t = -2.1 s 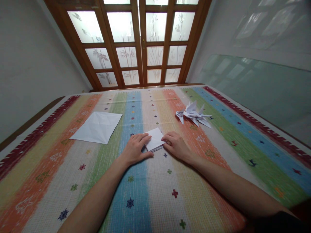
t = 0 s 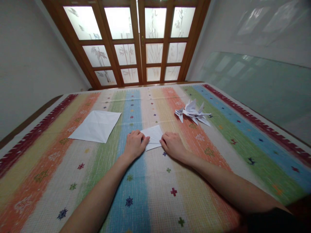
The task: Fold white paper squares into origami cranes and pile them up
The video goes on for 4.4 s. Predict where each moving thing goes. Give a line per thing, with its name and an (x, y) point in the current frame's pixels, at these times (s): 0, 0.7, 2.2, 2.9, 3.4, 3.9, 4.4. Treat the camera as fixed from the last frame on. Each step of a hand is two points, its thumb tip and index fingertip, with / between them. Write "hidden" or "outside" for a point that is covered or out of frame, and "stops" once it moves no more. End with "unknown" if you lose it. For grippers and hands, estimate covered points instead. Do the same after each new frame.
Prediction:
left hand: (148, 138)/(144, 142) (147, 139)/(144, 143) (166, 165)/(161, 142) (163, 157)/(159, 150) (151, 145)/(153, 145) (153, 151)/(155, 143) (152, 149)/(154, 141)
right hand: (160, 140)/(162, 143) (161, 140)/(162, 142) (164, 137)/(161, 137) (161, 131)/(157, 134) (166, 134)/(161, 136) (165, 139)/(162, 142) (157, 137)/(158, 139)

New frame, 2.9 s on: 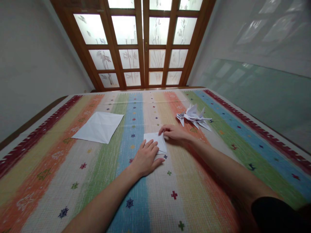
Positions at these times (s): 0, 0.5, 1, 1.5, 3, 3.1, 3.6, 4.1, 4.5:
left hand: (164, 160)/(160, 153) (153, 148)/(154, 148) (154, 153)/(156, 145) (153, 151)/(155, 144) (156, 155)/(159, 147) (156, 155)/(159, 146) (154, 153)/(155, 141) (152, 151)/(155, 141) (154, 153)/(153, 142)
right hand: (163, 134)/(159, 137) (167, 137)/(162, 139) (166, 142)/(163, 144) (158, 140)/(159, 142) (163, 144)/(160, 145) (163, 147)/(160, 145) (158, 160)/(154, 155) (156, 169)/(153, 165) (159, 158)/(157, 149)

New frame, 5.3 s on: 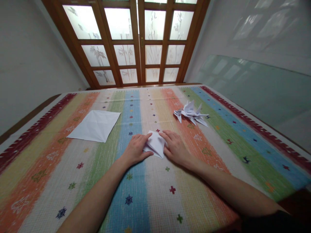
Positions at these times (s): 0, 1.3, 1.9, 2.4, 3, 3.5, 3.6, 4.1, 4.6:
folded white origami paper: (155, 144) (156, 143) (153, 138) (153, 139) (153, 138) (154, 138) (154, 138) (152, 138) (156, 135)
left hand: (152, 153)/(152, 136) (146, 146)/(148, 147) (144, 142)/(146, 139) (153, 151)/(149, 130) (153, 144)/(147, 127) (151, 150)/(147, 127) (151, 150)/(148, 128) (151, 151)/(148, 128) (151, 150)/(155, 144)
right hand: (164, 146)/(158, 136) (153, 149)/(149, 147) (150, 154)/(151, 140) (154, 150)/(151, 139) (156, 149)/(152, 140) (157, 147)/(154, 147) (156, 147)/(154, 146) (157, 146)/(154, 141) (158, 146)/(155, 143)

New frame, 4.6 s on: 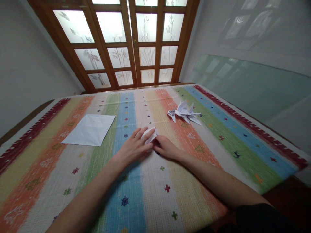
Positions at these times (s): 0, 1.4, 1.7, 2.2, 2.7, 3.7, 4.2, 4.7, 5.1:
folded white origami paper: (151, 136) (152, 135) (153, 136) (152, 137) (152, 137) (152, 138) (151, 140) (150, 143) (149, 138)
left hand: (146, 151)/(150, 145) (148, 133)/(145, 133) (148, 133)/(152, 128) (149, 132)/(150, 117) (147, 132)/(150, 122) (145, 137)/(149, 134) (144, 132)/(147, 132) (144, 132)/(147, 129) (146, 147)/(146, 147)
right hand: (153, 146)/(151, 143) (157, 142)/(156, 142) (156, 143)/(156, 145) (157, 143)/(155, 145) (157, 143)/(158, 144) (160, 142)/(158, 143) (166, 135)/(159, 134) (157, 142)/(151, 143) (156, 145)/(145, 146)

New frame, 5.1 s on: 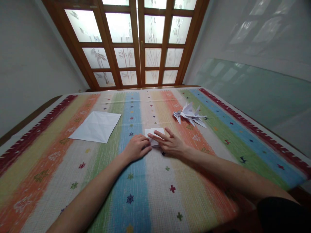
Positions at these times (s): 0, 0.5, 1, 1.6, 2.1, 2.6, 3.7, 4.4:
folded white origami paper: (154, 137) (155, 137) (155, 138) (155, 137) (154, 138) (156, 136) (155, 141) (157, 147)
left hand: (151, 146)/(150, 146) (151, 145)/(149, 147) (150, 143)/(148, 146) (152, 146)/(152, 143) (148, 144)/(155, 141) (151, 146)/(154, 138) (145, 144)/(150, 138) (149, 148)/(152, 145)
right hand: (161, 145)/(150, 145) (165, 134)/(156, 142) (159, 133)/(157, 140) (162, 134)/(159, 132) (159, 140)/(157, 140) unknown

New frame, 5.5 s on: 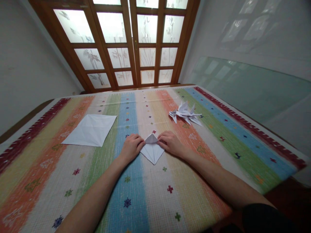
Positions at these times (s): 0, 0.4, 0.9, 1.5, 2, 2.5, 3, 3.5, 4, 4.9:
left hand: (145, 142)/(144, 144) (144, 140)/(141, 144) (145, 143)/(147, 139) (144, 146)/(144, 147) (145, 141)/(142, 145) (145, 141)/(142, 144) (148, 146)/(150, 145) (145, 146)/(144, 148) (144, 143)/(143, 139) (145, 147)/(147, 148)
right hand: (157, 142)/(158, 144) (156, 138)/(160, 141) (157, 140)/(159, 140) (157, 144)/(156, 145) (158, 139)/(159, 141) (157, 138)/(159, 141) (155, 146)/(151, 146) (162, 142)/(158, 143) stops

